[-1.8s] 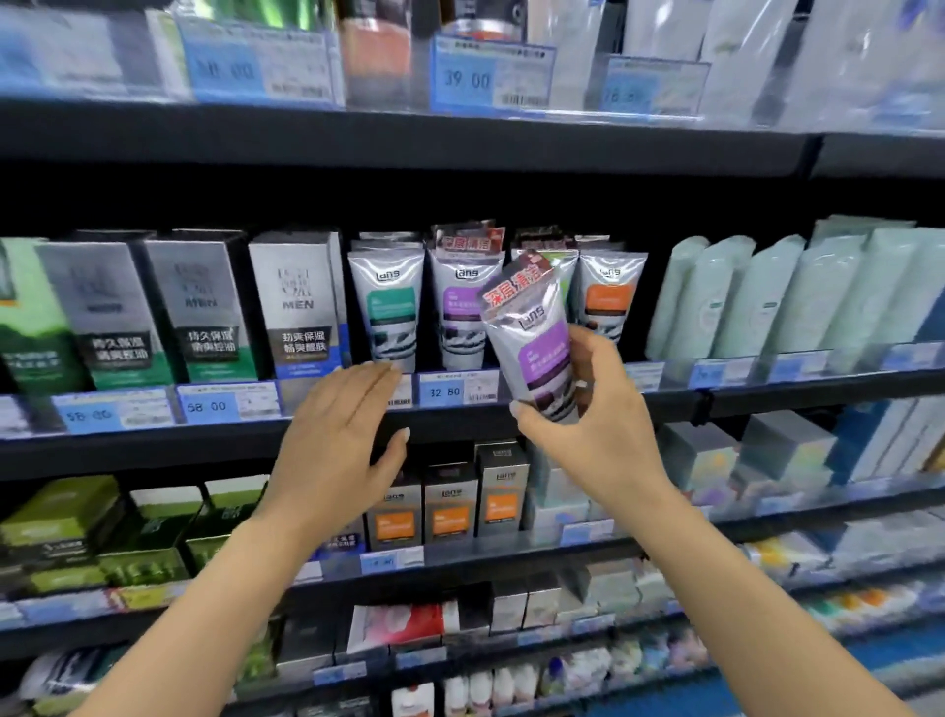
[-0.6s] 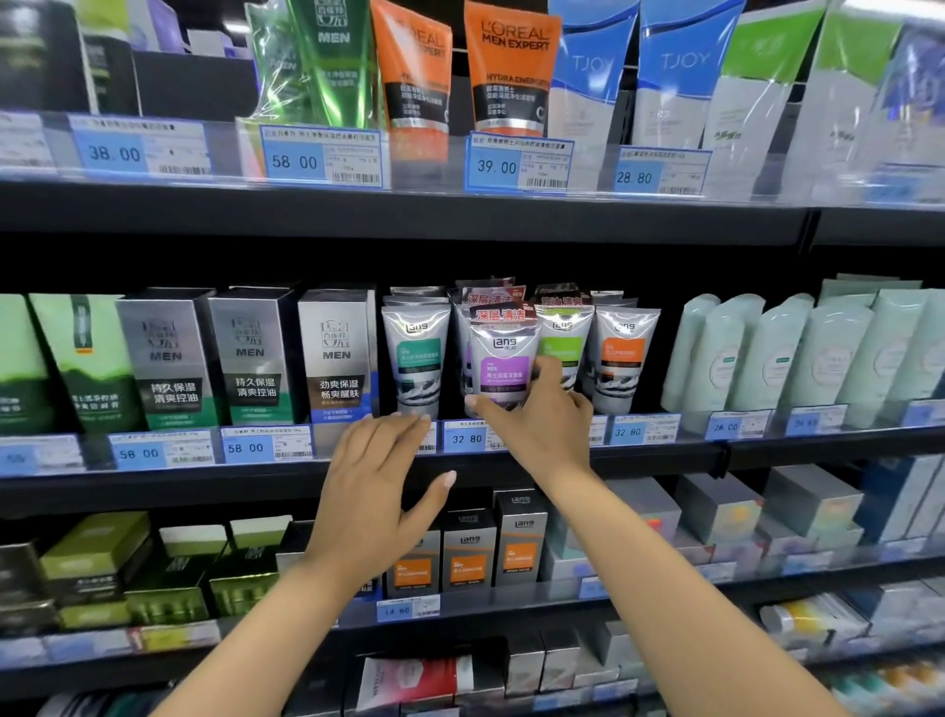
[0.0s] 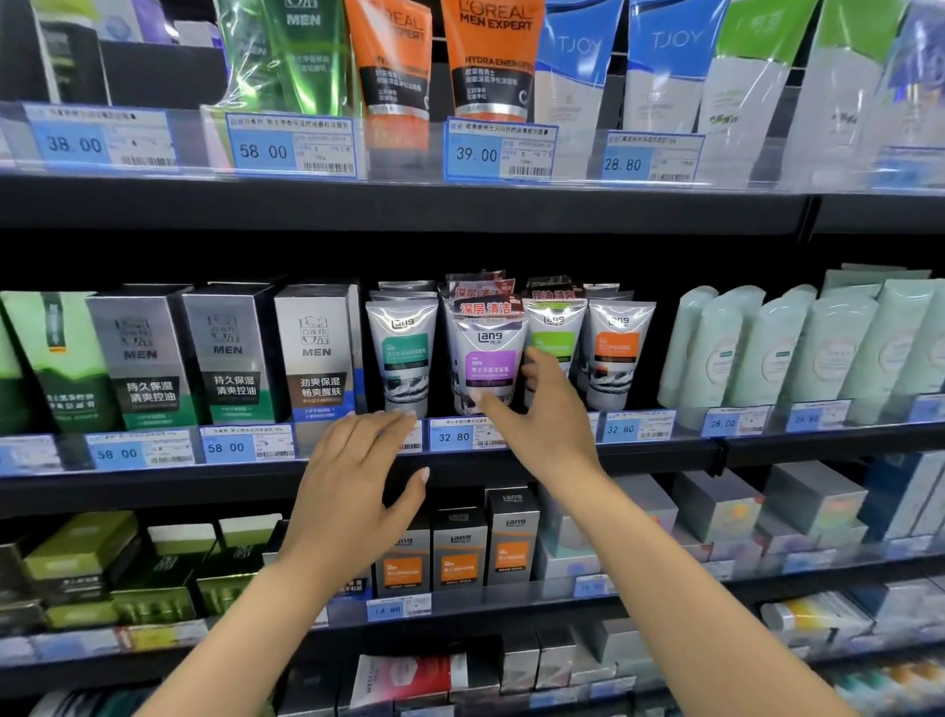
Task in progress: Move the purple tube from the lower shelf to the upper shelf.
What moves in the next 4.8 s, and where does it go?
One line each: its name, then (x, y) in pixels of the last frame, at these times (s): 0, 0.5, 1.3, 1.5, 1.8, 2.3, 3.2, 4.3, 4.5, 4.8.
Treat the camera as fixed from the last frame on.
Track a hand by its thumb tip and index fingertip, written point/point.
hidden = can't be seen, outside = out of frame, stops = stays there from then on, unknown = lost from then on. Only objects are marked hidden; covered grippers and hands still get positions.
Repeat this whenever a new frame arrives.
left hand: (424, 470)/(411, 417) (325, 611)/(326, 561) outside outside outside outside outside/(59, 713) outside outside outside
right hand: (474, 390)/(510, 354) (463, 564)/(458, 519) outside outside outside outside outside outside outside outside

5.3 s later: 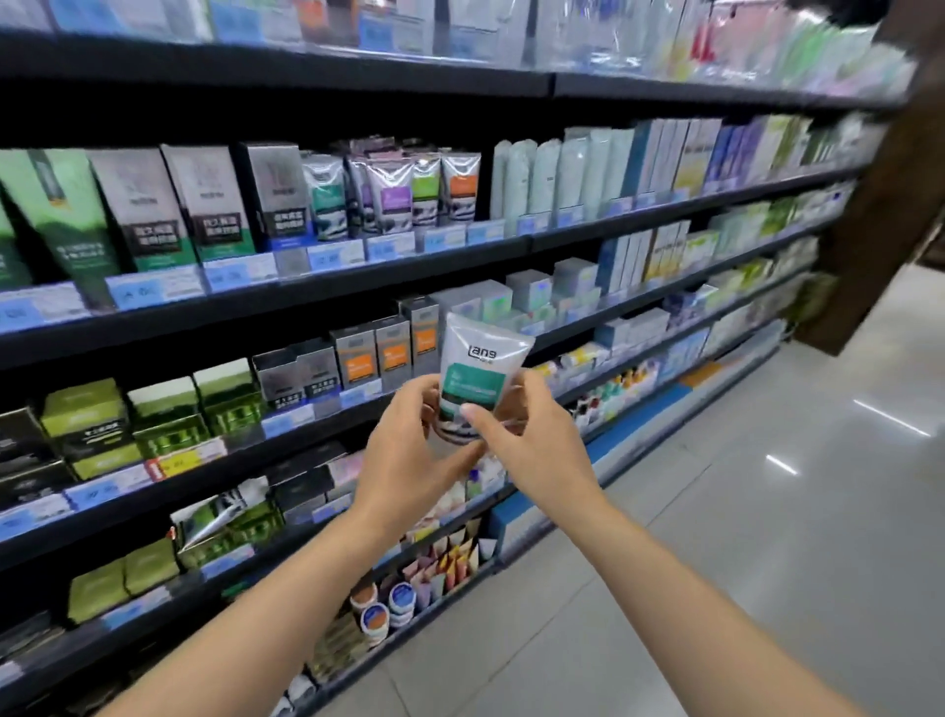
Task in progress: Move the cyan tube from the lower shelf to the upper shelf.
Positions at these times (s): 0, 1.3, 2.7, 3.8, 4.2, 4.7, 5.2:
silver tube with cyan label: (475, 380) (388, 189) (336, 203) stops
left hand: (489, 442)/(459, 383) (347, 273)/(325, 248) (338, 282)/(325, 250) (384, 349)/(351, 329) (344, 501)/(307, 494) (198, 593)/(175, 579) (182, 590)/(161, 557)
right hand: (465, 405)/(487, 388) (391, 200)/(398, 182) (389, 202)/(384, 185) (427, 301)/(407, 281) (392, 426)/(360, 414) (294, 502)/(278, 493) (285, 529)/(278, 509)

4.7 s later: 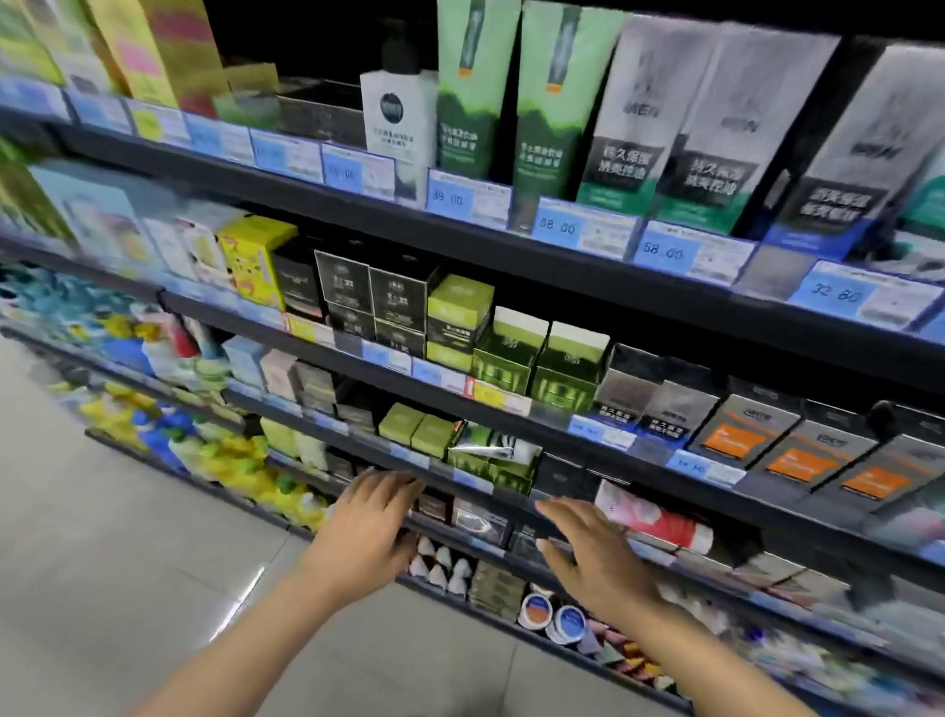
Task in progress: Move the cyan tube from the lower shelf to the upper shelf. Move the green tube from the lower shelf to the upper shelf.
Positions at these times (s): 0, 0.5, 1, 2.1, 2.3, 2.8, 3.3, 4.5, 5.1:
silver tube with green label: (495, 445) (495, 445) (495, 445) (458, 488) (479, 466) (826, 427) outside outside outside
left hand: (414, 537)/(415, 498) (422, 493)/(431, 451) (453, 471)/(452, 433) (417, 464)/(431, 457) (427, 432)/(449, 426) (739, 362)/(794, 349) outside outside outside
right hand: (536, 535)/(533, 498) (516, 525)/(526, 496) (517, 486)/(544, 453) (469, 524)/(497, 470) (466, 513)/(495, 455) (778, 488)/(851, 419) outside outside outside

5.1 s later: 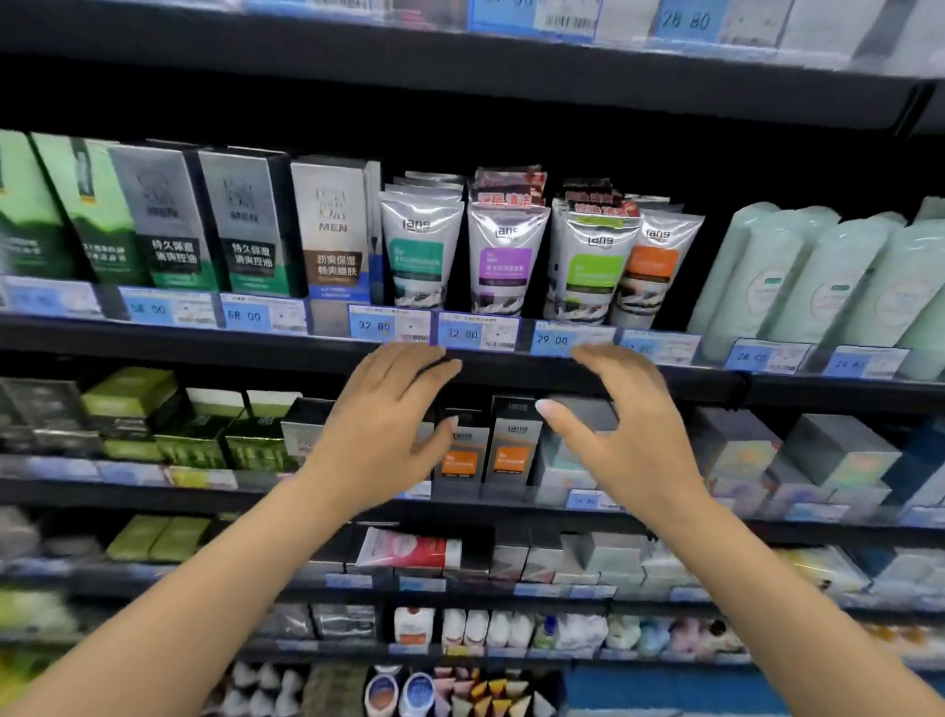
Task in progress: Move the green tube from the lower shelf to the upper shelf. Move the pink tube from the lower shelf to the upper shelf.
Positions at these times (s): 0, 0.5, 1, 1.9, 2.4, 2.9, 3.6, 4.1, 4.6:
pink tube: (408, 550) (408, 550) (408, 550) (405, 546) (387, 604) (399, 628) hidden hidden hidden
left hand: (449, 415)/(447, 364) (302, 628)/(313, 575) (282, 634)/(295, 587) (309, 697)/(305, 640) (306, 669)/(313, 596) (338, 602)/(353, 568) unknown
right hand: (544, 401)/(568, 353) (418, 627)/(429, 570) (390, 648)/(413, 595) (450, 586)/(442, 545) (425, 636)/(426, 591) (437, 713)/(444, 635) unknown

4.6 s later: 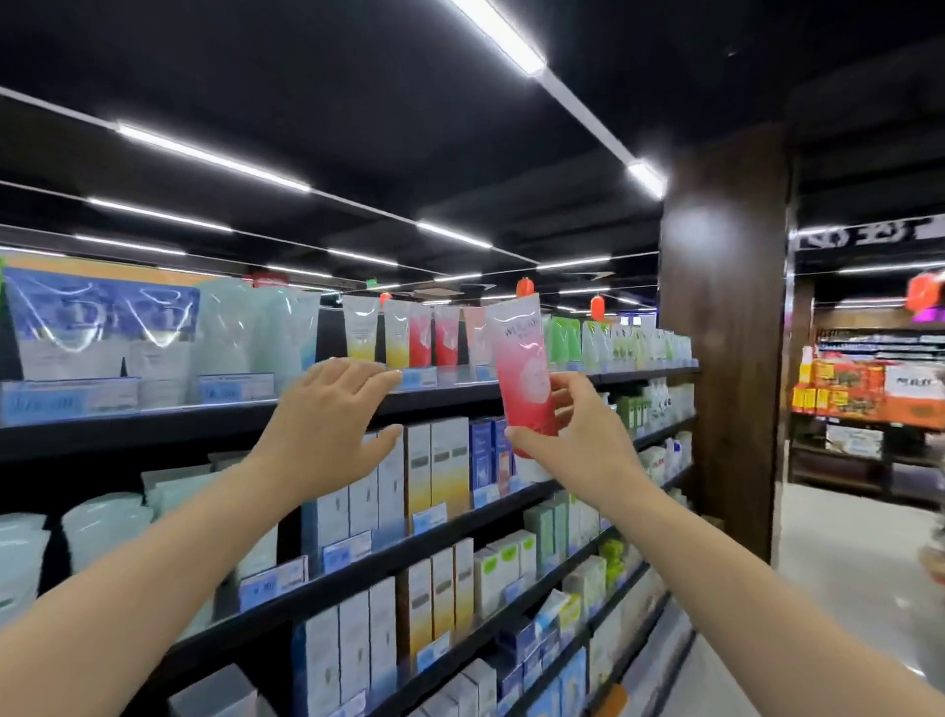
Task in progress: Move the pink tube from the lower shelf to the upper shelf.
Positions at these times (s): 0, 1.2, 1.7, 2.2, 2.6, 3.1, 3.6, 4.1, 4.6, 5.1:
pink tube: (524, 384) (467, 323) (449, 345) stops
left hand: (395, 429)/(390, 378) (449, 380)/(428, 369) (447, 381)/(427, 371) (447, 378)/(425, 360) (544, 421)/(535, 399) (705, 448)/(692, 426) (738, 462)/(724, 446) (688, 457)/(679, 443) (646, 445)/(629, 438) (622, 449)/(604, 444)
right hand: (507, 427)/(536, 383) (460, 337)/(476, 321) (440, 358)/(454, 336) (485, 366)/(485, 342) (586, 431)/(578, 407) (734, 444)/(722, 420) (760, 456)/(749, 438) (712, 445)/(706, 433) (674, 430)/(665, 419) (636, 422)/(627, 410)

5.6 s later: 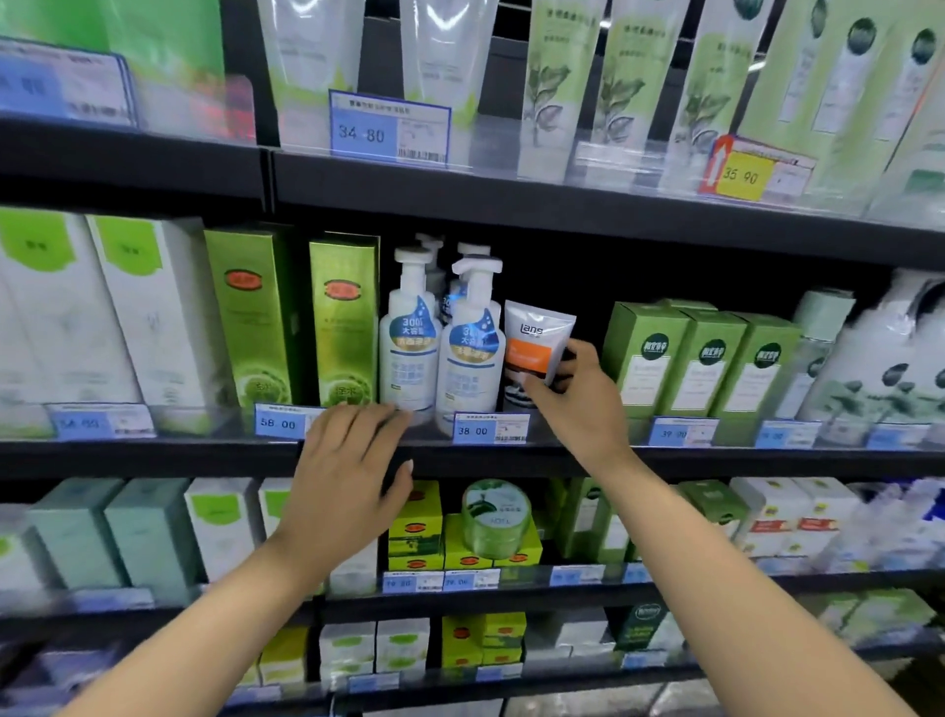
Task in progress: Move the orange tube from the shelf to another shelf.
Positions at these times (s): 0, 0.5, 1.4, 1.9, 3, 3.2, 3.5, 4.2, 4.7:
silver tube with orange label: (530, 356) (572, 343) outside hidden hidden hidden hidden hidden outside
left hand: (408, 458)/(401, 415) (412, 466)/(401, 418) outside unknown
right hand: (522, 375)/(552, 348) (564, 362)/(597, 341) outside unknown

